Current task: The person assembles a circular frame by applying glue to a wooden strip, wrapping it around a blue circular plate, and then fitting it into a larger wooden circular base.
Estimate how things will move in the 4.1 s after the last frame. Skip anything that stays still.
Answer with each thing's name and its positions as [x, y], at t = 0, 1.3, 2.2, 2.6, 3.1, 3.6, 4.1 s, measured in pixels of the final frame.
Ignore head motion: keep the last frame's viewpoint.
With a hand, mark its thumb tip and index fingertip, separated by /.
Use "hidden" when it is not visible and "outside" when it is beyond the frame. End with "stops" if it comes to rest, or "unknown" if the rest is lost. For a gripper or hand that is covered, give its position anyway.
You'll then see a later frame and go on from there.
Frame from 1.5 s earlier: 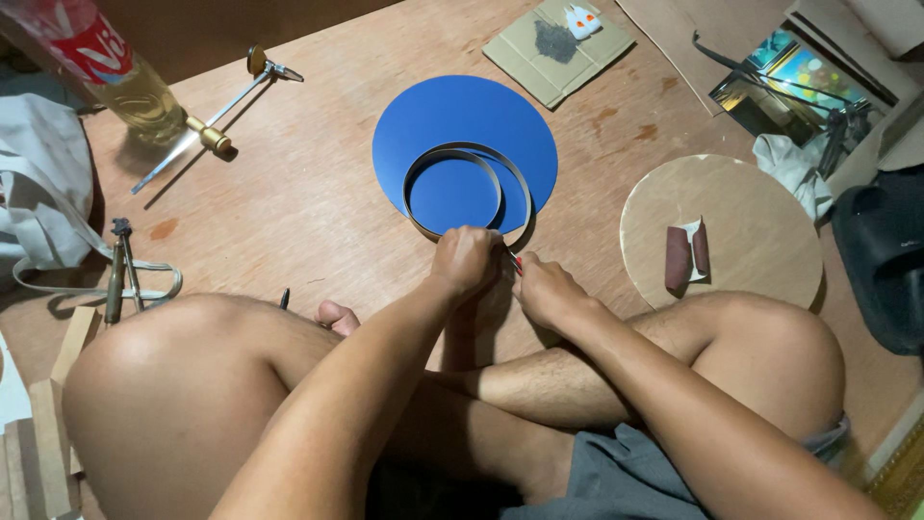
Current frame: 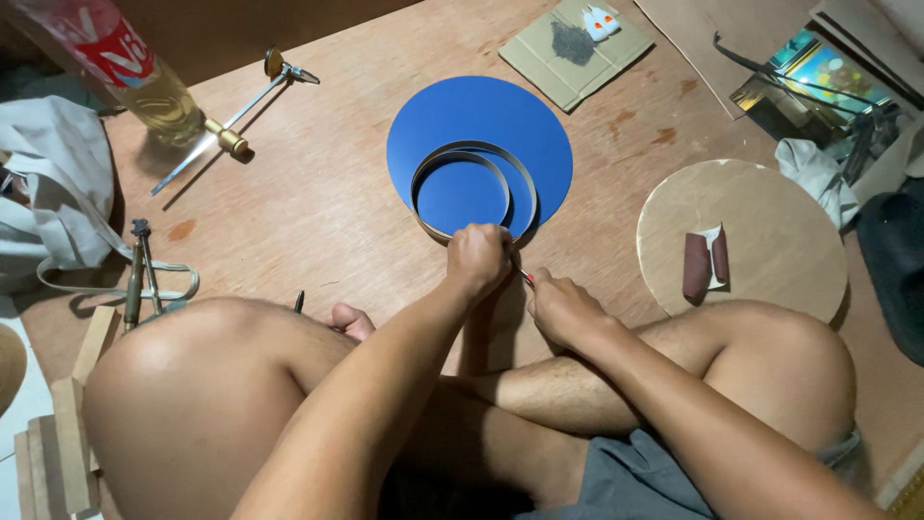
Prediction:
long curled wooden strip: [474, 147] [482, 156] [416, 115] [489, 72] [513, 124] [631, 126] [532, 156]
red utility knife: [530, 282] [531, 317] [541, 311] stops
short wooden strip offcut: hidden [422, 293] [415, 285] [703, 89] [756, 82] stops
left hand: [502, 251]/[510, 255] [466, 279]/[465, 266] [429, 183]/[435, 187] [471, 175]/[476, 183] [478, 155]/[434, 134] [315, 101]/[331, 94] [517, 176]/[515, 156]
right hand: [537, 300]/[541, 294] [513, 276]/[516, 279] [462, 294]/[460, 290] [587, 168]/[573, 171] [551, 186]/[538, 174] [640, 159]/[636, 160] [547, 166]/[542, 158]

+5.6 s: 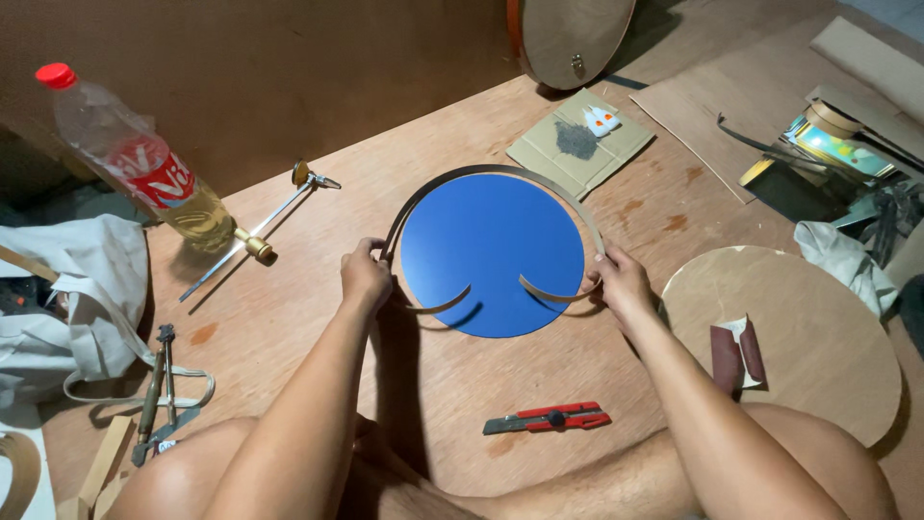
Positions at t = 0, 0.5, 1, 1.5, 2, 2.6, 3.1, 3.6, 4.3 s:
long curled wooden strip: [491, 169] [495, 175] [498, 193] [497, 227] [493, 224] [499, 220] [483, 200] [485, 169] [494, 178]
left hand: [387, 263]/[386, 247] [398, 284]/[397, 264] [415, 291]/[416, 287] [457, 320]/[455, 316] [455, 316]/[442, 316] [498, 314]/[476, 298] [455, 291]/[449, 285] [416, 281]/[426, 272] [435, 325]/[444, 324]
right hand: [595, 257]/[599, 241] [597, 280]/[605, 259] [569, 292]/[576, 280] [545, 311]/[557, 306] [536, 307]/[548, 307] [539, 315]/[524, 303] [534, 314]/[525, 308] [557, 282]/[549, 272] [578, 322]/[576, 322]

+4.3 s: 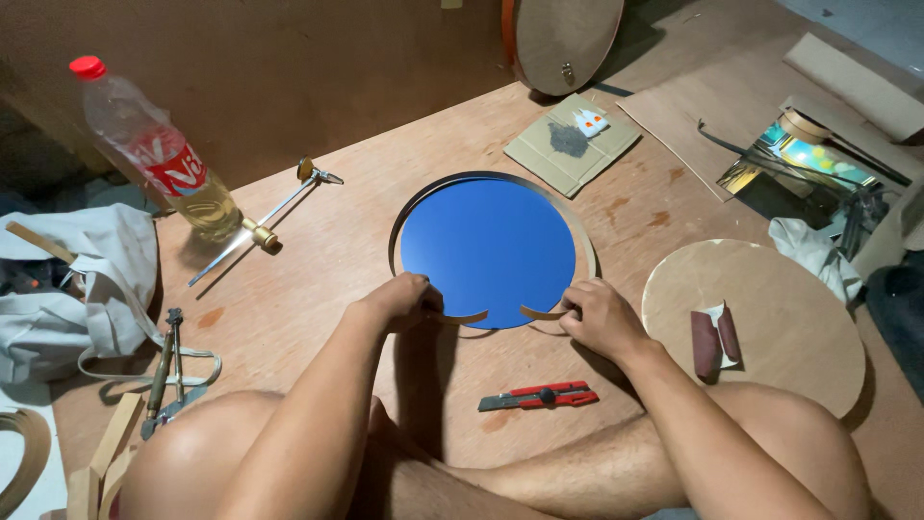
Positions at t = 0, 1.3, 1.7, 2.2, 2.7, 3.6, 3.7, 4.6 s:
left hand: [432, 315]/[441, 314] [422, 312]/[432, 307] [426, 316]/[435, 313] [432, 318]/[437, 312] [457, 315]/[459, 311] [489, 327]/[485, 324] [486, 329]/[482, 325] [476, 328]/[480, 322]
right hand: [569, 312]/[567, 312] [561, 312]/[553, 307] [554, 334]/[549, 333] [542, 331]/[533, 328] [520, 325]/[516, 318] [522, 323]/[517, 315] [523, 321]/[519, 314] [540, 311]/[538, 305]

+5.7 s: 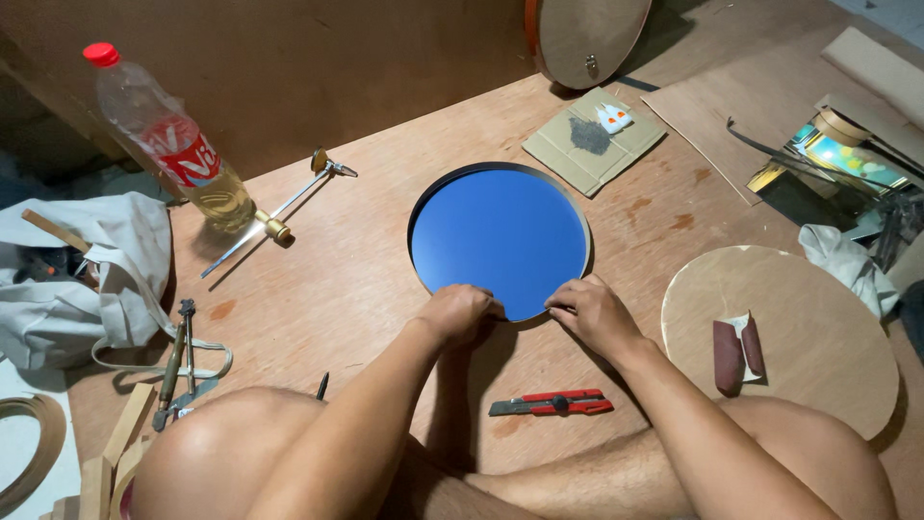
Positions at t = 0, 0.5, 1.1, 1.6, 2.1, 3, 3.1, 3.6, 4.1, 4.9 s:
left hand: [493, 323]/[499, 317] [477, 319]/[478, 313] [489, 320]/[489, 315] [487, 318]/[490, 304] [501, 314]/[504, 303] [511, 317]/[509, 318] [509, 316]/[510, 314] [515, 331]/[506, 317] [508, 326]/[505, 319] [508, 323]/[507, 314]
right hand: [553, 312]/[547, 305] [557, 311]/[550, 304] [544, 317]/[539, 307] [523, 321]/[520, 307] [521, 319]/[518, 309] [527, 316]/[527, 310] stops

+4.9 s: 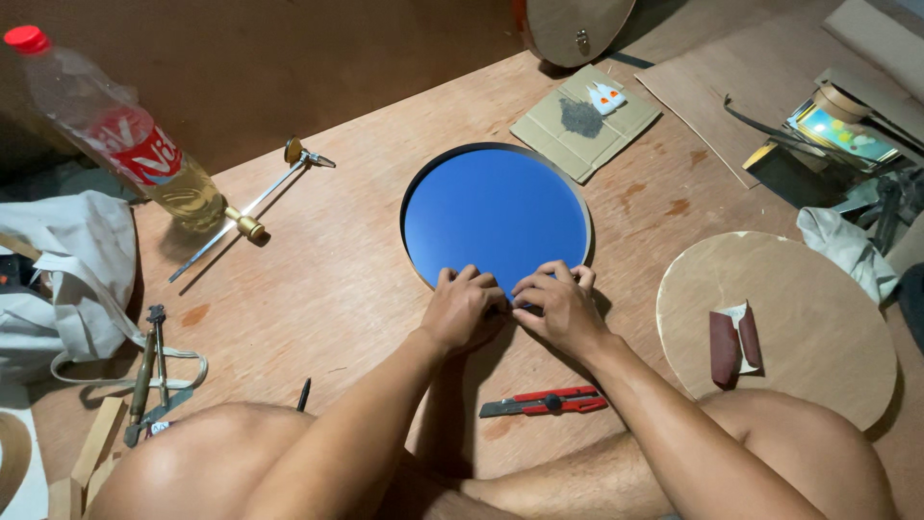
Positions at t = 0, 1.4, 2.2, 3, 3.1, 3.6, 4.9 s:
long curled wooden strip: [494, 146] [496, 146] [517, 136] [520, 142] [520, 140] [506, 141] [494, 145]
small white glue bottle: [601, 100] [601, 100] [601, 100] [610, 82] [607, 78] [566, 120] [520, 337]
left hand: [497, 320]/[496, 310] [503, 314]/[496, 311] [506, 309]/[501, 314] [532, 308]/[502, 321] [525, 305]/[505, 317] [496, 309]/[493, 314] [499, 320]/[496, 312]
right hand: [514, 311]/[518, 309] [515, 312]/[518, 306] [609, 140]/[600, 131] [611, 89]/[609, 88] [612, 82]/[606, 85] [576, 127]/[562, 114] [519, 311]/[518, 305]

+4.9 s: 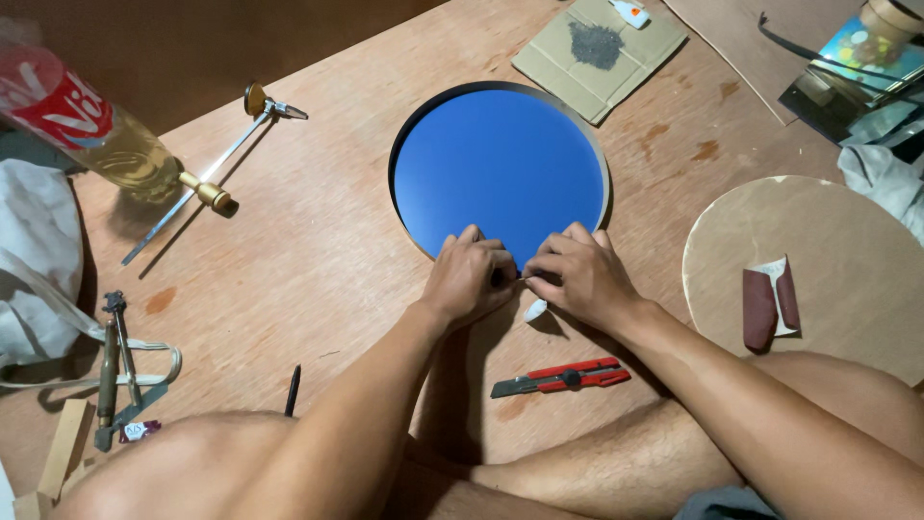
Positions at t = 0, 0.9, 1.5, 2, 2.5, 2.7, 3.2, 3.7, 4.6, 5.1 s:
small white glue bottle: [536, 309] [536, 309] [536, 309] [534, 308] [551, 273] [555, 277] stops
right hand: [531, 281]/[529, 274] [530, 284]/[528, 276] [533, 286]/[529, 276] [532, 326]/[530, 301] [554, 287]/[549, 267] [557, 285]/[553, 268] stops

